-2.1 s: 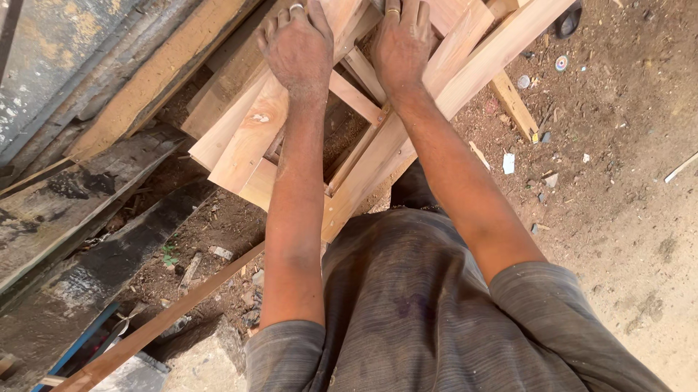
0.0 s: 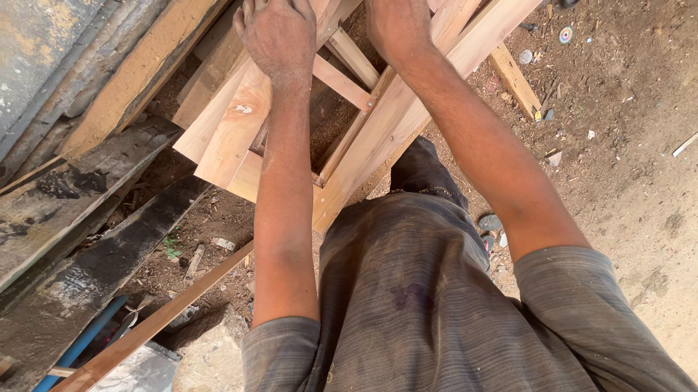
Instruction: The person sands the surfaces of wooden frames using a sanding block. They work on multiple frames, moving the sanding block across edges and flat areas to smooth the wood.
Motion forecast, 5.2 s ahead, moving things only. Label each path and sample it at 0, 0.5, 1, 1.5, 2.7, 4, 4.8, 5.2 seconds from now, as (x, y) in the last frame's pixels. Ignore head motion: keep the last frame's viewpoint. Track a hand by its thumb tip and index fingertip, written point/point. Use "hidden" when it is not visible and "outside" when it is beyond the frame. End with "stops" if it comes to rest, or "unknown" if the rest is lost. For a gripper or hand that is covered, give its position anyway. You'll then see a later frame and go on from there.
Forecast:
dark sanding block: hidden (396, 20) (361, 1) outside outside outside outside outside
left hand: outside/(283, 2) outside outside outside outside outside outside outside
right hand: (375, 3)/(376, 2) (405, 12)/(395, 13) outside outside outside outside outside outside

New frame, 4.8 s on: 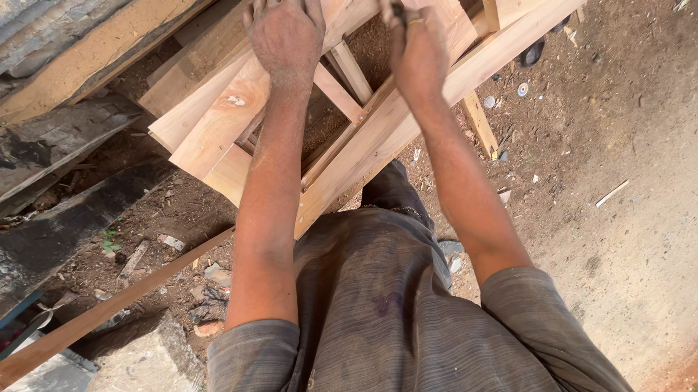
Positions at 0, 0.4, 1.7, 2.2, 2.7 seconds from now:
dark sanding block: (398, 15) (396, 7) (370, 10) (396, 11) (380, 18)
right hand: (394, 21)/(400, 14) (393, 12)/(401, 16) outside/(379, 1) (411, 1)/(403, 13) (390, 28)/(390, 28)

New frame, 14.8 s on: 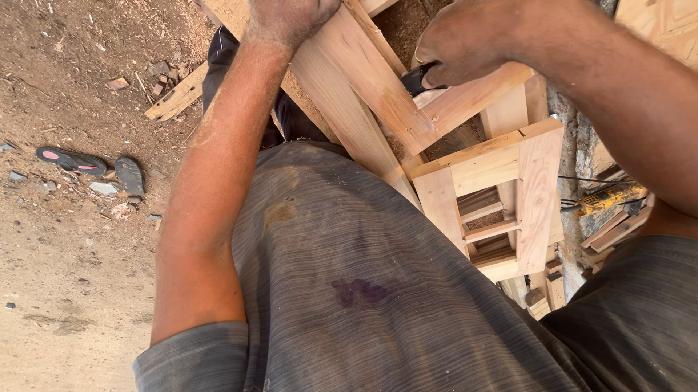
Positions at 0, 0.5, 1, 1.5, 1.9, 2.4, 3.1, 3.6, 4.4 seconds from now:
dark sanding block: (420, 81) (423, 81) (460, 96) (423, 74) (410, 46) (404, 54) (388, 57) (437, 50) (395, 74)
right hand: (434, 77)/(458, 70) (443, 73)/(466, 71) (461, 103)/(462, 103) (415, 72)/(428, 75) (396, 52)/(415, 56) (410, 60)/(418, 52) (393, 63)/(397, 48) (433, 60)/(452, 43) (393, 65)/(412, 75)

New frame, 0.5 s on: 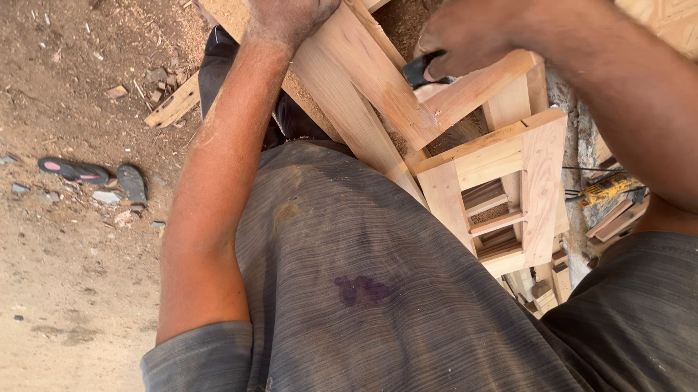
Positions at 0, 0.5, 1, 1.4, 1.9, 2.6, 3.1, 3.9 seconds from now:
dark sanding block: (421, 71) (460, 83) (421, 64) (406, 37) (401, 45) (384, 50) (433, 40) (393, 67)
right hand: (441, 61)/(463, 57) (460, 90)/(462, 91) (413, 62)/(426, 65) (392, 44)/(411, 47) (407, 51)/(415, 43) (390, 56)/(393, 41) (429, 50)/(448, 32) (390, 58)/(410, 67)

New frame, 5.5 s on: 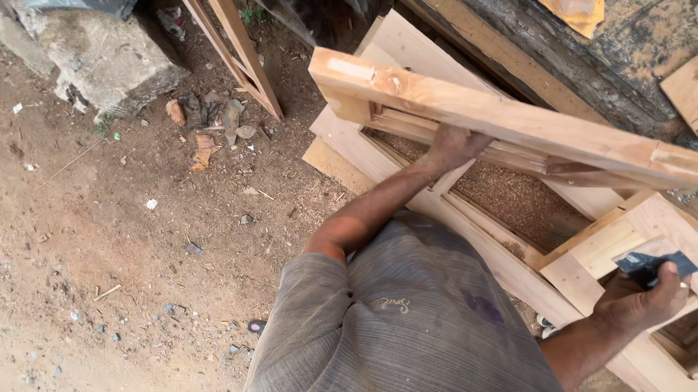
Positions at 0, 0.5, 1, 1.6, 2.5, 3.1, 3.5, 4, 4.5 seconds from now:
dark sanding block: (652, 268) (656, 307) (670, 306) (659, 252) (592, 250) (487, 229) (495, 236) (531, 189) (576, 263)
small two-pane wooden frame: (491, 128) (469, 94) (483, 97) (500, 101) (473, 118) (481, 125) (498, 127) (508, 67) outside
left hand: (498, 127)/(495, 118) (492, 70)/(474, 92) unknown
right hand: (671, 263)/(676, 251) (676, 316)/(684, 308) outside/(684, 313) (694, 261)/(677, 238) (603, 251)/(597, 242) (496, 223)/(485, 216) (510, 231)/(501, 225) (549, 188)/(536, 176) (584, 269)/(573, 259)

